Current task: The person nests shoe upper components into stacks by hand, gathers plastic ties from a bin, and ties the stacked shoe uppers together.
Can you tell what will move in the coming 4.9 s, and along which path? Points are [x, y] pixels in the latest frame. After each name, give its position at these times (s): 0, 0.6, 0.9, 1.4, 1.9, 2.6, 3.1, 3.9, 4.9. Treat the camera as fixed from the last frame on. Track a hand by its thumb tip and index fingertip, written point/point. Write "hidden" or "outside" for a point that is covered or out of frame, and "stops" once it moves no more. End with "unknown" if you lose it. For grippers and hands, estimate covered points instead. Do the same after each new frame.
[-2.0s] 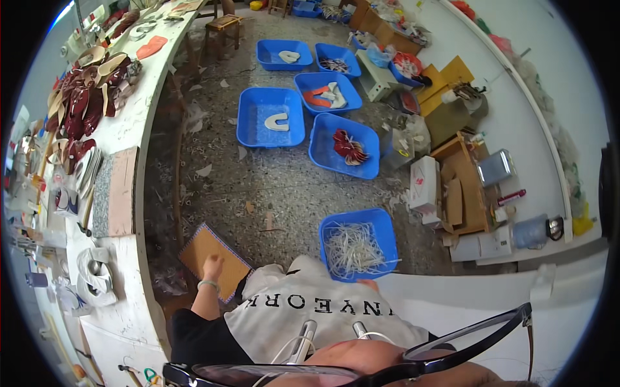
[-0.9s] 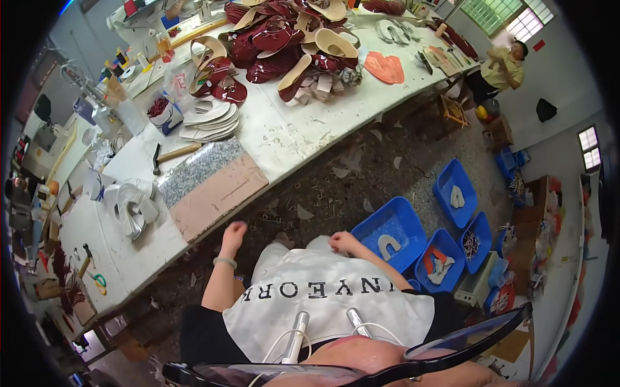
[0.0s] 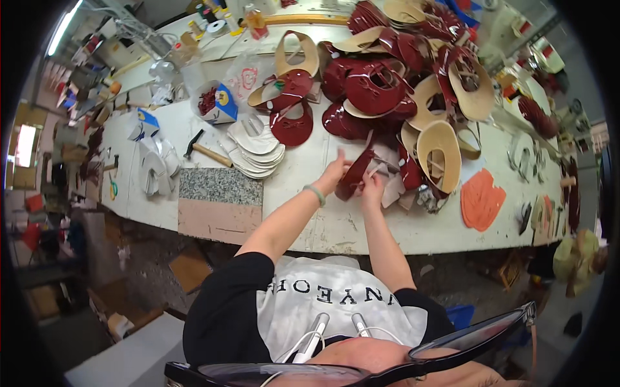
burgundy shoe upper: [356, 171] [271, 225] [254, 242] [263, 218] [299, 177] [300, 169] [288, 200] [285, 240] [262, 214]
burgundy shoe upper: [374, 87] [374, 87] [374, 87] [374, 87] [374, 87] [312, 147] [299, 191] [294, 230] [279, 207]
burgundy shoe upper: hidden hidden hidden hidden hidden hidden [335, 148] [335, 148] [277, 196]
left hand: [341, 151]/[358, 167] [279, 193]/[293, 184] [266, 197]/[278, 196] [277, 190]/[290, 179] [297, 173]/[302, 165] [277, 155]/[297, 151] [275, 199]/[302, 194] [290, 248]/[297, 237] [260, 203]/[277, 200]
right hand: [366, 174]/[363, 173] [305, 198]/[296, 187] [305, 189]/[295, 174] [302, 197]/[303, 193] [345, 160]/[350, 155] [337, 178]/[336, 175] [349, 201]/[334, 191] [316, 230]/[316, 233] [285, 184]/[275, 178]

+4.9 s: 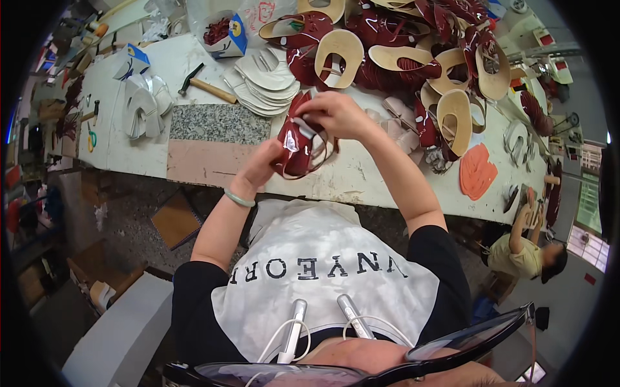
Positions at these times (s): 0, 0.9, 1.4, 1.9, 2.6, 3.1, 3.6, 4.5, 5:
burgundy shoe upper: [298, 150] [292, 158] [288, 147] [257, 137] [294, 130] [319, 154] [335, 138] [346, 148] [334, 140]
burgundy shoe upper: [298, 147] [294, 154] [290, 143] [255, 133] [294, 125] [322, 152] [341, 136] [349, 146] [338, 138]
burgundy shoe upper: [302, 134] [298, 148] [294, 143] [256, 130] [294, 121] [324, 149] [341, 134] [350, 143] [339, 136]
burgundy shoe upper: [339, 58] [339, 58] [339, 58] [330, 63] [294, 110] [326, 147] [339, 132] [349, 140] [339, 135]
burgundy shoe upper: [453, 122] [453, 122] [453, 122] [453, 122] [453, 122] [453, 122] [457, 124] [355, 133] [345, 133]
left hand: [282, 141]/[297, 139] [292, 172]/[297, 158] [294, 168]/[296, 154] [235, 140]/[249, 128] [299, 145]/[303, 132] [320, 175]/[325, 162] [320, 138]/[329, 130] [326, 138]/[343, 140] [306, 126]/[327, 127]
right hand: [311, 121]/[301, 115] [326, 159]/[326, 163] [310, 143]/[314, 146] [329, 80]/[333, 80] [342, 145]/[339, 135] [339, 156]/[336, 164] [442, 137]/[449, 129] [412, 153]/[425, 133] [359, 161]/[354, 162]

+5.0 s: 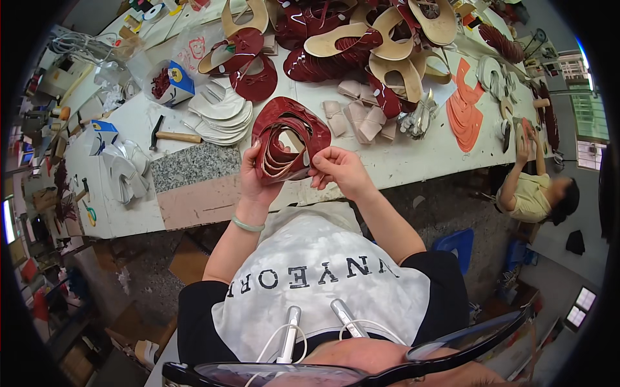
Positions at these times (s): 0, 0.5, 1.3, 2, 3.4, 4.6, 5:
burgundy shoe upper: [286, 148] [293, 146] [280, 144] [248, 161] [190, 183] stops
burgundy shoe upper: [287, 145] [294, 144] [279, 142] [249, 158] [183, 180] stops
burgundy shoe upper: [288, 143] [294, 142] [278, 140] [250, 156] [176, 178] stops
burgundy shoe upper: [289, 141] [297, 139] [276, 138] [248, 155] [169, 176] stops
burgundy shoe upper: [291, 138] [298, 136] [275, 136] [248, 153] [163, 176] stops
burgundy shoe upper: [387, 98] [388, 94] [274, 131] [256, 147] [154, 178] stops
burgundy shoe upper: [397, 79] [397, 79] [397, 79] [397, 79] [376, 89] [350, 142] [340, 125]
left hand: [256, 144]/[277, 138] [266, 142]/[285, 138] [251, 143]/[272, 128] [219, 160]/[242, 147] [320, 127]/[320, 121] [349, 150]/[341, 133] [311, 148]/[333, 142]
right hand: [318, 159]/[315, 161] [361, 106]/[376, 94] [322, 144]/[317, 139] [277, 159]/[275, 151] [408, 106]/[401, 103] [358, 151]/[355, 147] [369, 138]/[357, 136]

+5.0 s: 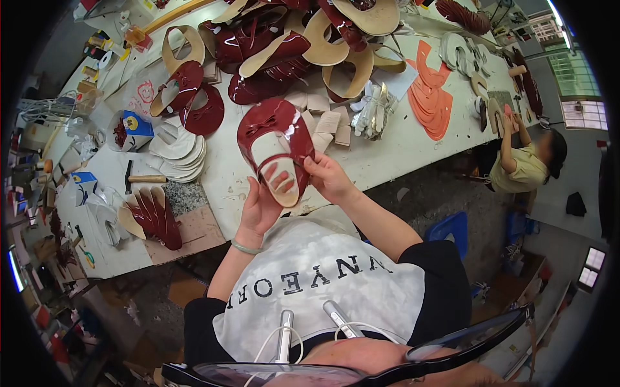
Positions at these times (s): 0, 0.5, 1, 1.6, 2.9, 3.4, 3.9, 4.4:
burgundy shoe upper: [275, 150] [241, 174] [303, 189] [273, 212] [213, 172] [140, 198] [99, 229] [134, 220]
burgundy shoe upper: [348, 75] [350, 71] [270, 137] [274, 205] [209, 167] [127, 191] [91, 226] [127, 220]
bundle of beige pieces: [325, 132] [325, 132] [325, 132] [326, 127] [340, 103] stops
bundle of beige pieces: [210, 74] [210, 74] [210, 74] [210, 74] [210, 74] [211, 79] [214, 73] [255, 89]
left hand: [251, 178]/[276, 166] [230, 174]/[234, 159] [269, 155]/[277, 148] [272, 224]/[277, 210] [197, 177]/[206, 165] [147, 228]/[147, 209] [108, 242]/[101, 239] [145, 219]/[146, 222]
right hand: [307, 157]/[296, 157] [337, 100]/[339, 93] [292, 176]/[288, 172] [315, 134]/[332, 117] [243, 175]/[247, 172] [220, 87]/[224, 79] [208, 75]/[222, 63] [264, 100]/[275, 85]

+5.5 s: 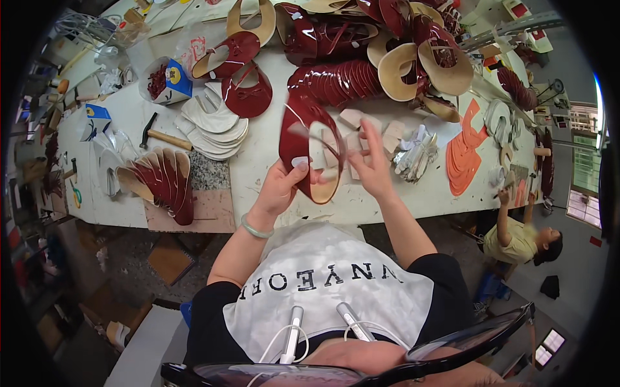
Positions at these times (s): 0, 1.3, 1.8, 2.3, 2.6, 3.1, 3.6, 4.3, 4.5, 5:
burgundy shoe upper: [310, 150] [305, 146] [309, 154] [299, 153] [305, 148] [283, 143] [290, 148] [300, 155] [301, 154] [294, 147]
burgundy shoe upper: [445, 63] [443, 40] [302, 132] [306, 145] [311, 139] [289, 138] [296, 145] [305, 155] [308, 153] [304, 143]
burgundy shoe upper: [399, 73] [399, 73] [399, 73] [399, 73] [399, 73] [406, 68] [325, 145] [310, 149] [312, 147] [306, 137]
left hand: [302, 167]/[311, 154] [301, 139]/[313, 132] [305, 152]/[313, 140] [277, 154]/[291, 157] [282, 149]/[296, 157] [273, 137]/[291, 127] [272, 131]/[313, 125] [276, 155]/[291, 155] [276, 150]/[291, 151] [269, 143]/[284, 143]
right hand: [355, 145]/[346, 135] [451, 40]/[446, 40] [350, 160]/[341, 153] [350, 166]/[341, 160] [341, 162]/[339, 161] [406, 93]/[408, 87] [375, 116]/[368, 105] [355, 165]/[343, 159] [336, 170]/[332, 172] [370, 108]/[375, 108]

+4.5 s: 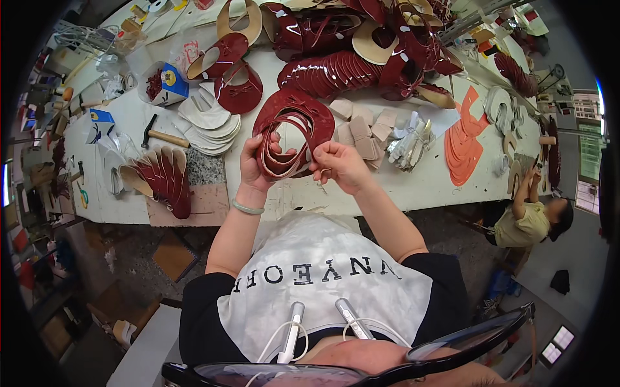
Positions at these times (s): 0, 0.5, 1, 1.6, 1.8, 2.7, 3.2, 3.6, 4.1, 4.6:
burgundy shoe upper: [289, 144] [284, 135] [292, 132] [294, 155] [275, 154] [230, 177] [241, 174] [267, 179] [246, 178] [207, 157]
burgundy shoe upper: [291, 140] [286, 131] [292, 130] [295, 152] [276, 151] [230, 173] [239, 171] [266, 175] [246, 175] [204, 155]
burgundy shoe upper: [294, 134] [295, 120] [296, 122] [296, 149] [275, 149] [223, 167] [229, 169] [261, 173] [244, 173] [199, 152]
burgundy shoe upper: [411, 53] [411, 53] [385, 26] [296, 142] [279, 142] [229, 164] [230, 166] [265, 167] [246, 167] [199, 148]
burgundy shoe upper: [218, 57] [218, 57] [218, 57] [218, 57] [218, 57] [218, 60] [213, 107] [265, 159] [243, 164] [195, 145]
left hand: [258, 138]/[272, 138] [251, 132]/[266, 131] [264, 115]/[282, 107] [266, 149]/[285, 141] [241, 152]/[260, 142] [206, 190]/[221, 175] [210, 170]/[224, 155] [235, 176]/[261, 173] [216, 178]/[233, 173] [200, 161]/[202, 142]
right hand: [317, 154]/[314, 157] [354, 95]/[359, 95] [390, 52]/[390, 45] [353, 111]/[348, 93] [318, 152]/[312, 151] [244, 58]/[253, 60] [254, 68]/[249, 72] [302, 124]/[298, 120] [284, 172]/[286, 182] [264, 159]/[276, 171]

